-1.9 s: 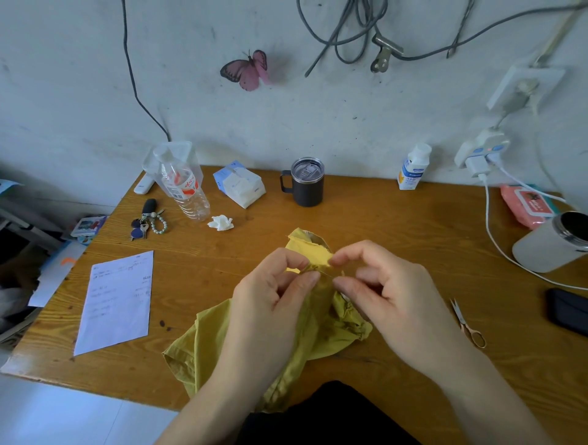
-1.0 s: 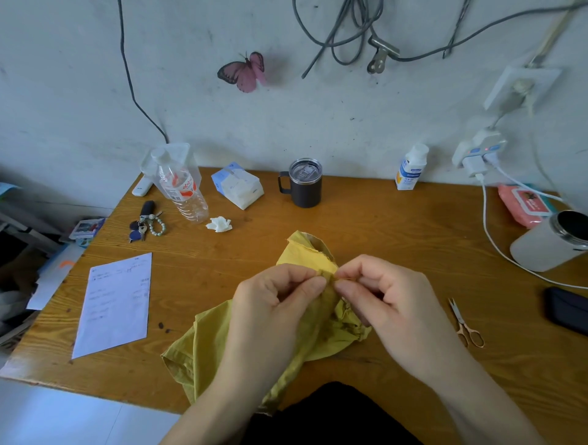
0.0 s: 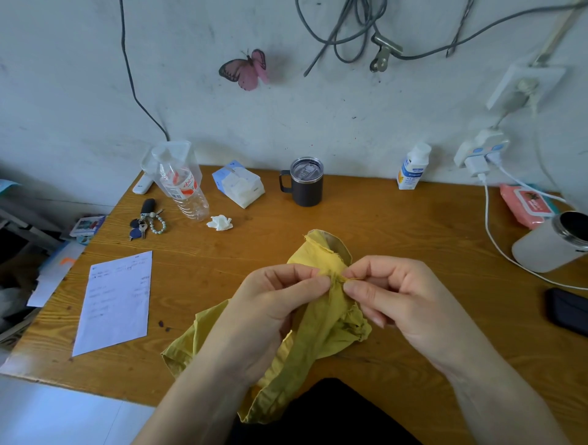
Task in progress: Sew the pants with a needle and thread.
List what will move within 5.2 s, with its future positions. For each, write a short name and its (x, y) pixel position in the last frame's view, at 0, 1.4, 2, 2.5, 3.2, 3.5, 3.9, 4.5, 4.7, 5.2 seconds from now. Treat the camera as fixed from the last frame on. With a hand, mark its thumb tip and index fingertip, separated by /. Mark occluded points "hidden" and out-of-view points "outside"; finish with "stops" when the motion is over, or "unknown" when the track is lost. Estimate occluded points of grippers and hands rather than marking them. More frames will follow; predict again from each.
mustard yellow pants: (303, 330) (303, 335) (305, 335) (307, 334) (312, 335) (235, 329) (312, 338) (308, 338) stops
sewing needle with yellow thread: (340, 280) (343, 287) (344, 293) (344, 291) (344, 287) (344, 292) (350, 289) (344, 287) (342, 290) (349, 294)
left hand: (336, 288)/(341, 287) (346, 298)/(339, 299) (342, 303)/(339, 306) (336, 295)/(336, 300) (337, 286)/(340, 289) (346, 298)/(345, 303) (347, 297)/(356, 297) (343, 298)/(348, 289) (342, 297)/(346, 295) (345, 302)/(342, 307)
right hand: (338, 281)/(331, 297) (343, 291)/(338, 306) (341, 295)/(338, 310) (347, 290)/(337, 297) (345, 293)/(330, 291) (342, 297)/(331, 297) (350, 291)/(334, 298) (341, 292)/(327, 291) (344, 296)/(325, 294) (349, 299)/(336, 305)

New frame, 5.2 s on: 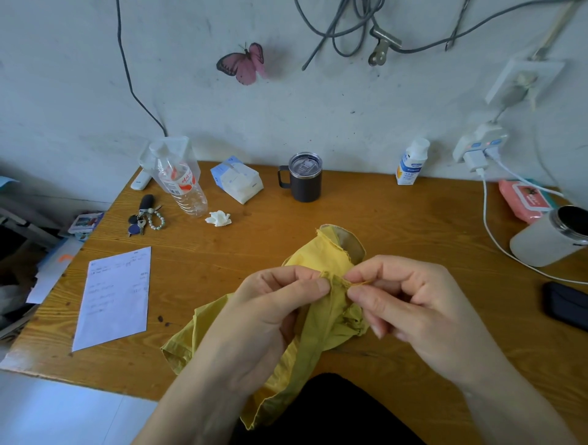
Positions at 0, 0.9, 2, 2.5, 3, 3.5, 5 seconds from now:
mustard yellow pants: (303, 330) (313, 332) (319, 337) (309, 328) (304, 327) (315, 329) (314, 328)
sewing needle with yellow thread: (346, 284) (352, 288) (355, 293) (349, 285) (338, 275) (338, 279) (333, 273)
left hand: (343, 292)/(339, 298) (350, 300)/(349, 306) (358, 308)/(362, 322) (348, 296)/(350, 302) (339, 282)/(345, 288) (353, 287)/(353, 295) (339, 279)/(341, 293)
right hand: (347, 290)/(334, 295) (351, 287)/(343, 290) (359, 289)/(348, 283) (351, 288)/(344, 297) (365, 269)/(353, 256) (344, 270)/(341, 268) (345, 258)/(331, 267)

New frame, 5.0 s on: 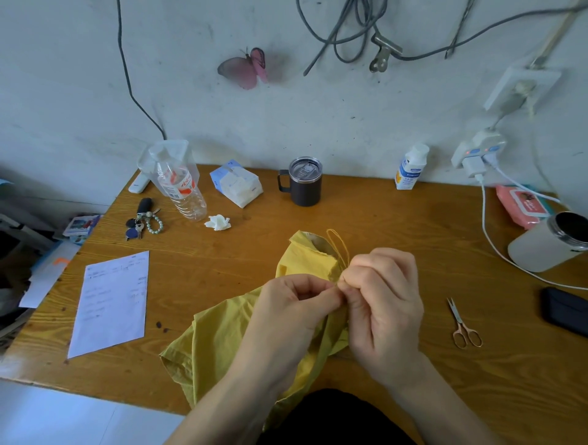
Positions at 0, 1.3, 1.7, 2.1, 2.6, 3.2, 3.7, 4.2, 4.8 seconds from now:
mustard yellow pants: (320, 338) (302, 328) (295, 329) (288, 325) (286, 326) (296, 333) (300, 333) (314, 334) (326, 330)
sewing needle with yellow thread: (339, 283) (412, 235) (428, 228) (461, 224) (468, 220) (331, 269) (329, 274) (333, 275) (343, 276)
left hand: (345, 288)/(347, 303) (316, 273)/(325, 269) (308, 267)/(321, 266) (300, 264)/(311, 260) (300, 261)/(312, 256) (314, 274)/(328, 268) (323, 265)/(330, 264) (324, 271)/(344, 274) (333, 276)/(336, 273)
right hand: (351, 268)/(336, 275) (406, 236)/(393, 248) (422, 236)/(421, 242) (455, 232)/(453, 237) (463, 227)/(459, 233) (341, 273)/(325, 277) (336, 276)/(321, 278) (332, 280)/(323, 282) (346, 280)/(330, 280)

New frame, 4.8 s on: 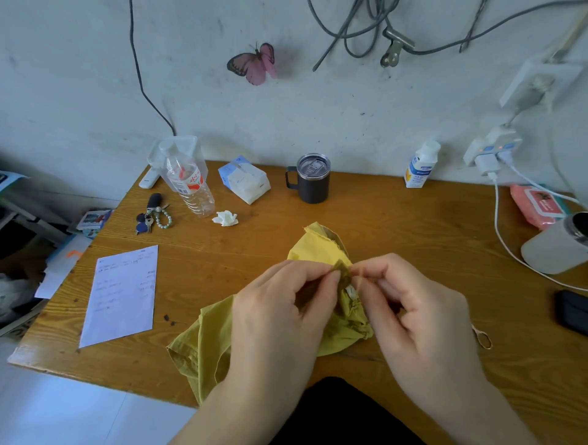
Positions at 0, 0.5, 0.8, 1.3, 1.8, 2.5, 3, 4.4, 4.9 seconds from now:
mustard yellow pants: (331, 326) (243, 322) (240, 319) (323, 323) (231, 322) (237, 320) (232, 322) (238, 320) (338, 332)
sewing needle with yellow thread: (348, 273) (354, 283) (353, 278) (336, 265) (356, 277) (360, 277) (357, 260) (354, 267) (351, 264)
left hand: (338, 271)/(342, 269) (348, 289)/(345, 294) (347, 288)/(346, 281) (328, 269)/(331, 258) (344, 285)/(353, 273) (353, 289)/(361, 281) (351, 277)/(365, 259) (343, 282)/(359, 268) (344, 273)/(358, 265)
right hand: (352, 276)/(335, 276) (355, 282)/(348, 288) (354, 283)/(348, 279) (380, 309)/(371, 264) (410, 237)/(378, 238) (370, 265)/(351, 278) (396, 250)/(360, 261) (368, 241)/(345, 238) (349, 256)/(335, 264)

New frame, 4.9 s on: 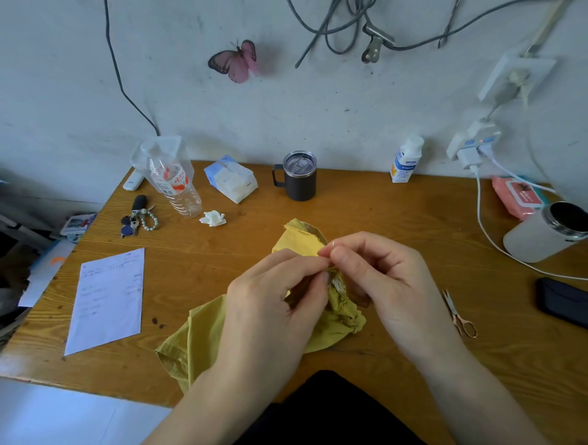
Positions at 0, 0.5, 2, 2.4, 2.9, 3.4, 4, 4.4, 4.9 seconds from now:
mustard yellow pants: (320, 326) (223, 322) (237, 316) (225, 319) (227, 320) (228, 320) (264, 313) (244, 317) (239, 308)
sewing needle with yellow thread: (330, 258) (347, 253) (362, 214) (385, 181) (418, 152) (432, 149) (345, 200) (341, 261) (342, 283)
left hand: (325, 268)/(338, 259) (336, 275)/(353, 264) (347, 277)/(368, 279) (349, 275)/(362, 266) (351, 283)/(367, 279) (361, 291)/(364, 291) (235, 254)/(234, 259) (293, 316)/(285, 308) (281, 307)/(285, 289)
right hand: (328, 250)/(314, 259) (345, 241)/(339, 251) (353, 211)/(359, 229) (382, 181)/(383, 188) (421, 150)/(424, 159) (431, 144)/(432, 151) (344, 205)/(341, 212) (340, 264)/(336, 270) (341, 286)/(336, 294)

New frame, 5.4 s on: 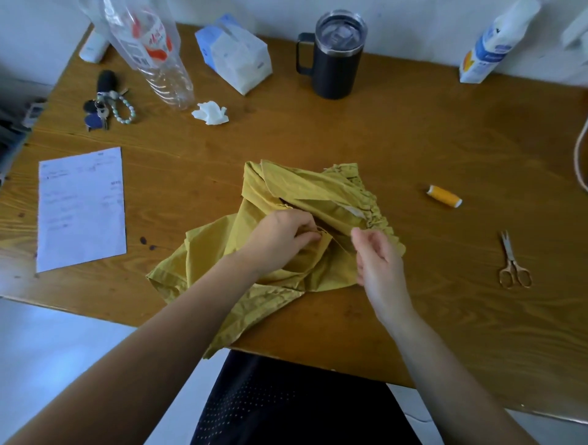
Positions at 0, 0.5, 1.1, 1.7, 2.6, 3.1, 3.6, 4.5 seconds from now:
mustard yellow pants: (271, 243) (281, 252) (269, 240) (279, 239) (272, 234) stops
sewing needle with yellow thread: (355, 229) (339, 229) (385, 224) (389, 255) (332, 235) (330, 240) (352, 212) (369, 222)
left hand: (317, 233)/(312, 238) (316, 221)/(308, 228) (323, 238)/(319, 234) (340, 236)/(352, 238) (322, 240)/(329, 243) (323, 234)/(328, 238) (328, 235)/(333, 237) (325, 228)/(324, 222)
right hand: (352, 228)/(352, 248) (337, 230)/(331, 232) (363, 227)/(365, 223) (389, 259)/(368, 261) (344, 238)/(331, 232) (335, 242)/(330, 239) (367, 218)/(358, 219) (375, 226)/(366, 233)

